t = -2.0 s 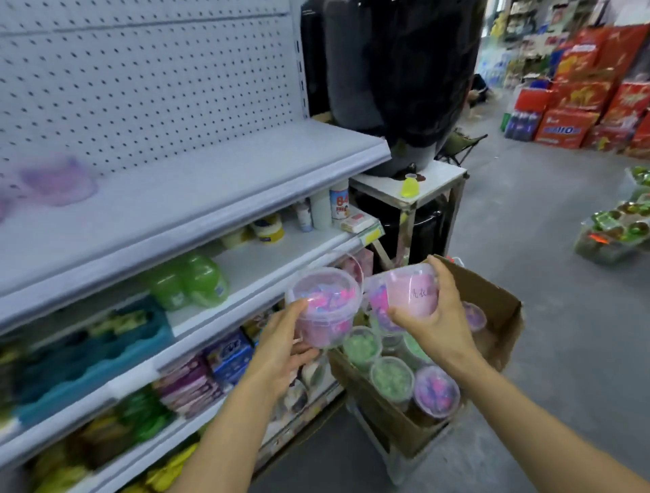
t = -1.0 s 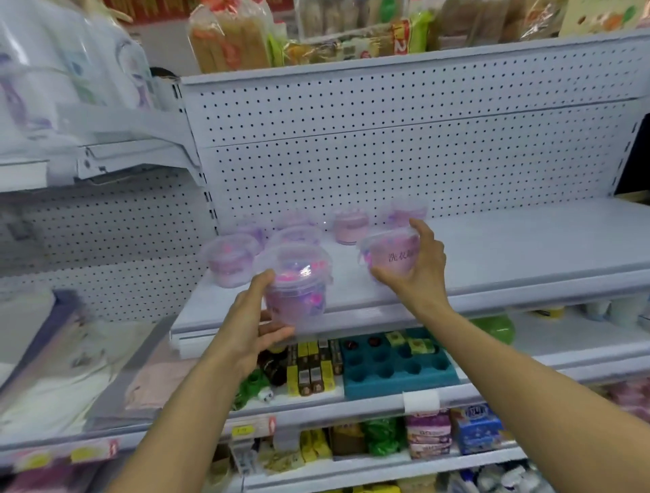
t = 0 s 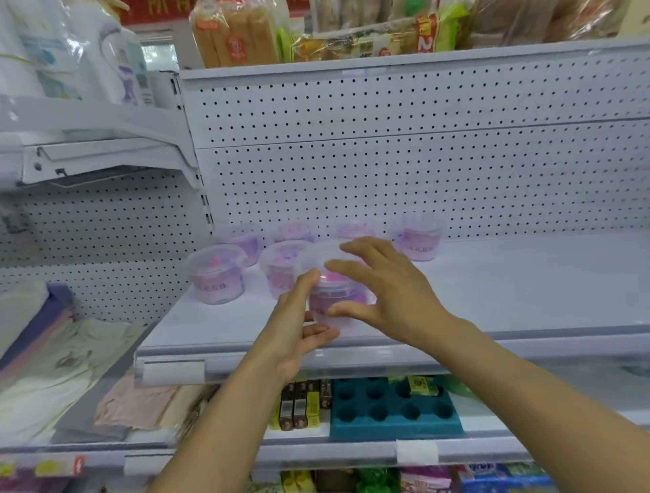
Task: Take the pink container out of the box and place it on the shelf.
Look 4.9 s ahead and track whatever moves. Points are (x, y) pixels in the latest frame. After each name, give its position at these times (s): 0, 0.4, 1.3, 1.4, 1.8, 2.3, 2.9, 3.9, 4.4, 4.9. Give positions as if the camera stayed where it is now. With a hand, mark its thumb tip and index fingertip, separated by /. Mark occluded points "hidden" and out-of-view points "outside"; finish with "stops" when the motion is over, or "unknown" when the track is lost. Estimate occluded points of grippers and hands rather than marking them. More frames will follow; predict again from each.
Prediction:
pink lidded plastic tub: (333, 285) (440, 291) (435, 262) stops
pink lidded plastic tub: hidden hidden hidden hidden hidden outside outside outside outside (370, 357)
pink lidded plastic tub: outside outside outside outside outside outside outside outside outside (283, 426)
left hand: (317, 271)/(321, 286) (398, 288)/(371, 266) (394, 268)/(375, 233) (429, 274)/(404, 237) outside/(617, 349) outside outside outside outside (245, 422)/(255, 423)
right hand: (330, 307)/(329, 261) (449, 288)/(445, 267) (463, 284)/(457, 241) (486, 283)/(485, 240) outside outside outside outside outside (412, 340)/(423, 354)

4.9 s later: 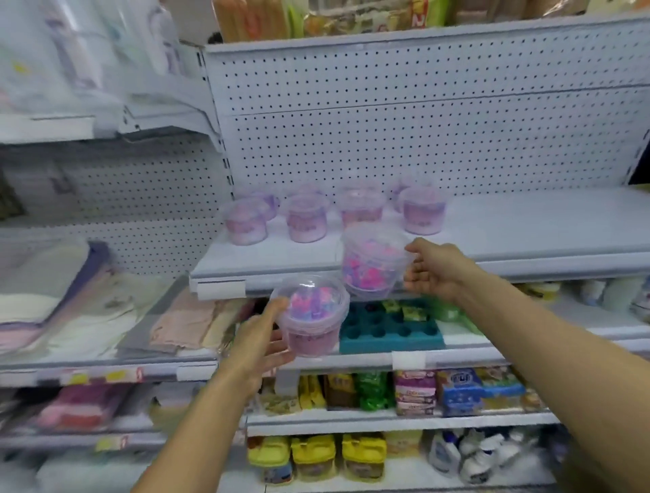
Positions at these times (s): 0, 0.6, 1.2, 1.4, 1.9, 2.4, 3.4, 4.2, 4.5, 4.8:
pink lidded plastic tub: (374, 259) (253, 239) (235, 237) (237, 237) (243, 236) (245, 235) hidden hidden hidden hidden
pink lidded plastic tub: (311, 313) (201, 280) (187, 257) (217, 252) (313, 236) (310, 233) hidden hidden hidden hidden
left hand: (288, 300)/(292, 309) (170, 271)/(179, 285) (151, 243)/(164, 263) (188, 233)/(203, 256) (248, 243)/(245, 225) (245, 242)/(246, 227) outside outside outside outside
right hand: (404, 250)/(411, 259) (268, 228)/(272, 231) (250, 215)/(269, 218) (222, 262)/(216, 227) (319, 234)/(317, 219) (317, 240)/(317, 222) outside outside outside outside

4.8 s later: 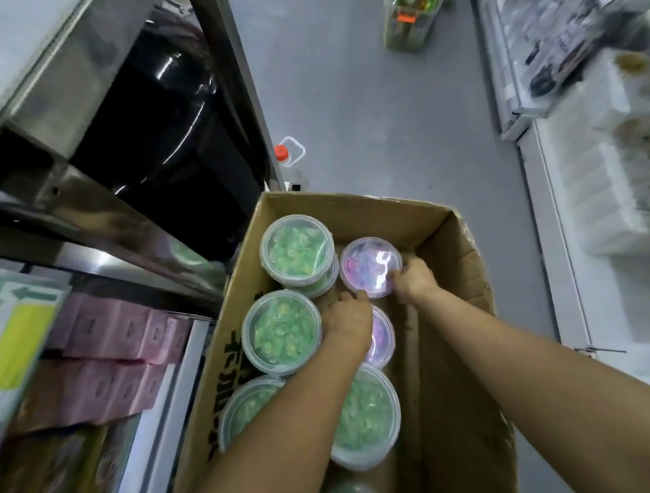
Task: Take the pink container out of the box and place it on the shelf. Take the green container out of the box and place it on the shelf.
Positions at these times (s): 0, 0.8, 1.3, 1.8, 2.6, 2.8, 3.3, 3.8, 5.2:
pink lidded plastic tub: (371, 267) (484, 305) hidden hidden hidden hidden hidden hidden hidden
pink lidded plastic tub: (376, 336) (422, 463) hidden hidden hidden hidden hidden hidden hidden
left hand: (353, 318)/(352, 289) (364, 448)/(358, 459) unknown
right hand: (389, 273)/(396, 262) (551, 281)/(564, 314) unknown

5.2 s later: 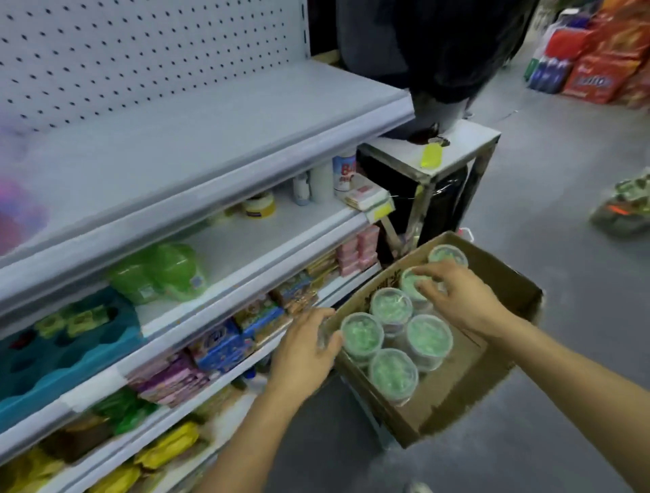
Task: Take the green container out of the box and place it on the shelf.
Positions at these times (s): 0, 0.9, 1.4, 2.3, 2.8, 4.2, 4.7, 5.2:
green lidded plastic tub: (361, 336) (364, 335) (354, 295) (171, 144) (92, 138) (81, 56) (196, 81) (164, 79)
green lidded plastic tub: (428, 340) (425, 338) (422, 270) (243, 97) (190, 109) hidden (112, 102) (92, 108)
left hand: (342, 330)/(336, 309) (349, 333)/(346, 340) (326, 289)/(337, 296) (107, 131)/(124, 140) (10, 121)/(34, 136) (8, 31)/(30, 47) (101, 86)/(102, 71) (67, 78)/(74, 80)
right hand: (415, 279)/(411, 272) (445, 323)/(442, 323) (443, 253)/(456, 257) (273, 57)/(280, 59) (183, 105)/(165, 78) (101, 36)/outside (193, 70)/(187, 57) (167, 74)/(156, 59)

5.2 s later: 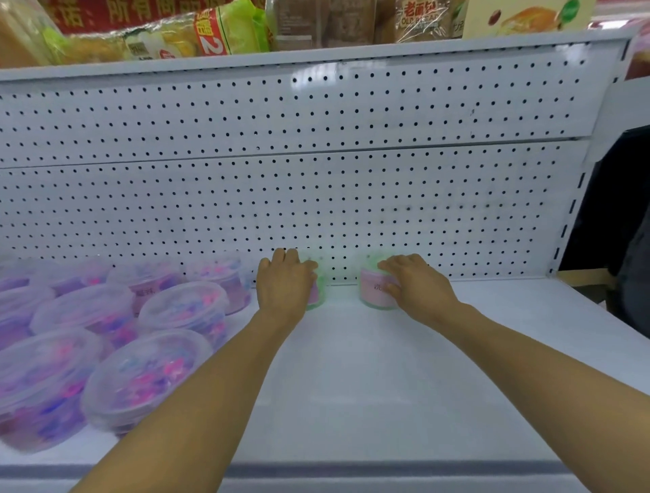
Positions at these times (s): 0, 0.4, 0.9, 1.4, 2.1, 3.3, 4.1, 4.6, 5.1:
green lidded plastic tub: outside outside outside outside outside outside (388, 312) (467, 316) (578, 311)
green lidded plastic tub: outside outside outside outside outside outside (462, 297) (465, 290) (468, 283)
left hand: (304, 269)/(309, 266) (359, 329)/(339, 285) outside outside outside outside/(457, 480) (358, 289)/(363, 307) (432, 283)/(436, 303) (492, 298)/(479, 271)
right hand: (385, 283)/(382, 264) (420, 330)/(423, 283) outside outside outside outside (475, 291)/(482, 275) (503, 275)/(504, 303) (623, 300)/(605, 287)

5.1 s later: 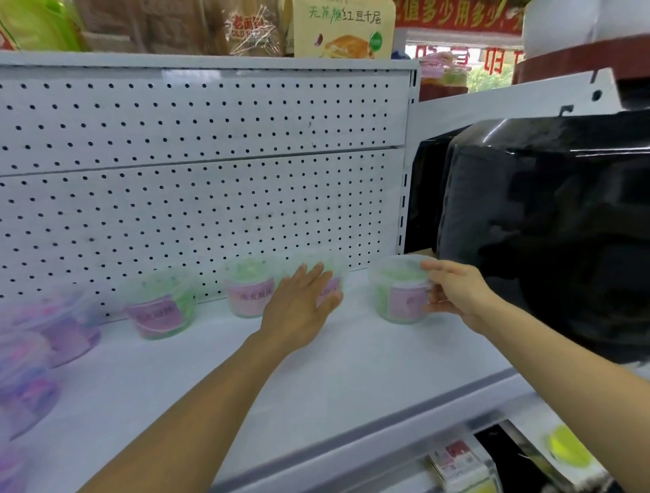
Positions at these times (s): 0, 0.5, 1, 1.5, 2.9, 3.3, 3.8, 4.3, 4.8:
green lidded plastic tub: (403, 289) (386, 263) stops
green lidded plastic tub: outside outside outside outside outside outside (324, 488) (151, 392) (60, 435)
left hand: (336, 292)/(329, 268) (332, 281)/(327, 259) (339, 289)/(328, 256) outside/(449, 490) outside outside outside outside outside
right hand: (428, 275)/(418, 266) (387, 258)/(400, 244) (392, 271)/(399, 259) outside/(533, 448) outside outside (394, 460)/(360, 423) (200, 353)/(183, 348) (76, 392)/(104, 291)

